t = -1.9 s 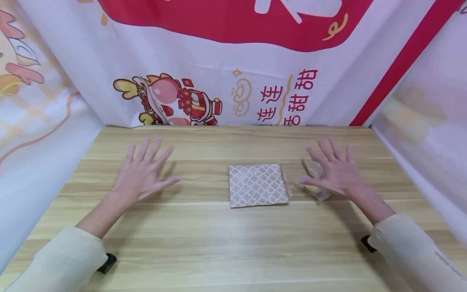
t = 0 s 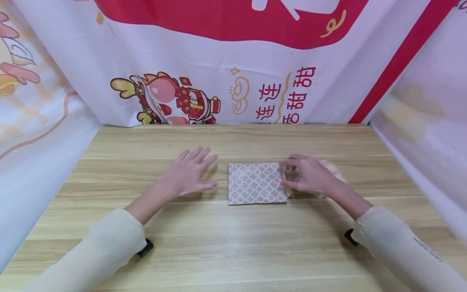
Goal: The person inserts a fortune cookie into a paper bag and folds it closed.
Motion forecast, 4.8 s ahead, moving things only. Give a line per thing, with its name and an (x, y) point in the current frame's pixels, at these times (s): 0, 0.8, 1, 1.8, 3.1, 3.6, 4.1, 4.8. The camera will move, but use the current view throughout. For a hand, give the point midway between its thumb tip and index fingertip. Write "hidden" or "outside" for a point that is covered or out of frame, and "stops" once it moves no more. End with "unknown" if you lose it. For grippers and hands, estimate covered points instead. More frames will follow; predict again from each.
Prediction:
left hand: (214, 169) (245, 180) (246, 181) (244, 185) stops

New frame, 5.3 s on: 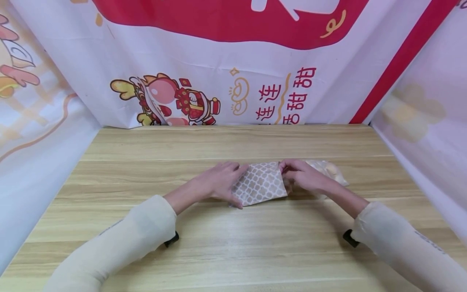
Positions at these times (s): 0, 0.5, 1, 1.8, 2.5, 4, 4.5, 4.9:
left hand: (243, 185) (249, 180) (251, 180) (251, 180) (245, 183) (249, 179) stops
right hand: (277, 175) (273, 178) (273, 180) (275, 178) (275, 175) (279, 174) (289, 170) (300, 168)

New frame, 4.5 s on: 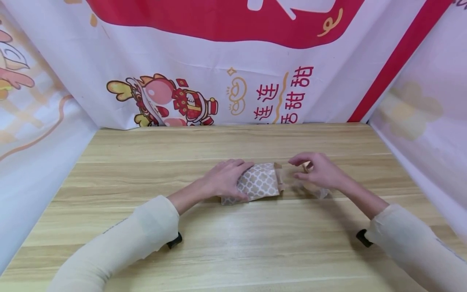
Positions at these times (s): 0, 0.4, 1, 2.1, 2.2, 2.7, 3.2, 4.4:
wrapped fortune cookie: (331, 171) (331, 171) (331, 171) (331, 173) (331, 173) (331, 171) (331, 166) (305, 173)
right hand: (288, 170) (299, 168) (314, 171) (322, 176) (322, 176) (323, 175) (321, 168) (294, 174)

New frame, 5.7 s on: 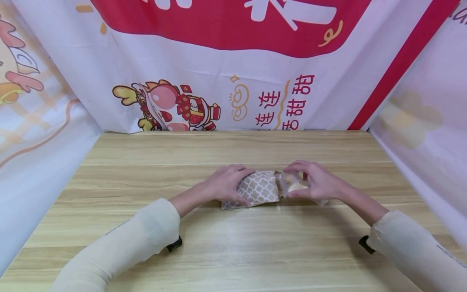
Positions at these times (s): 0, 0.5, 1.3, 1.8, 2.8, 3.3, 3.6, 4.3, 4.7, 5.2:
wrapped fortune cookie: (293, 185) (291, 183) (289, 185) (290, 188) (285, 187) (281, 187) (279, 188) hidden hidden hidden
right hand: (281, 182) (279, 181) (277, 185) (280, 186) (279, 186) (277, 185) (275, 187) (274, 187) (271, 190) (280, 183)

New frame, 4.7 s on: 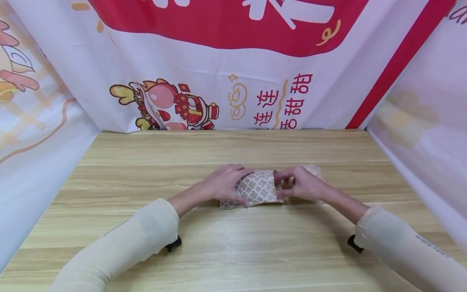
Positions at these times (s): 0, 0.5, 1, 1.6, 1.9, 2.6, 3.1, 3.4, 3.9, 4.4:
wrapped fortune cookie: (313, 170) (313, 170) (313, 170) (313, 170) (313, 170) (312, 173) (312, 172) (313, 171) (311, 168) (304, 171)
right hand: (270, 189) (279, 182) (291, 176) (306, 172) (309, 173) (306, 173) (307, 173) (307, 172) (305, 169) (298, 171)

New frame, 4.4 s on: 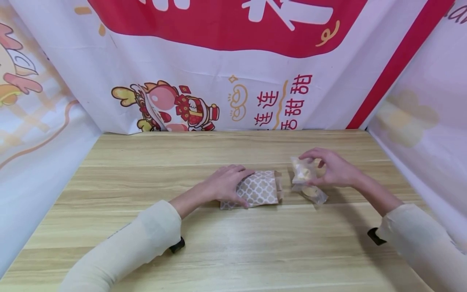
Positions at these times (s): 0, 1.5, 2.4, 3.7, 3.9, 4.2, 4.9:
wrapped fortune cookie: (304, 171) (289, 187) (285, 186) (280, 188) (280, 188) (279, 187) hidden
right hand: (298, 172) (284, 187) (279, 184) (279, 184) (278, 185) (275, 186) (274, 186)

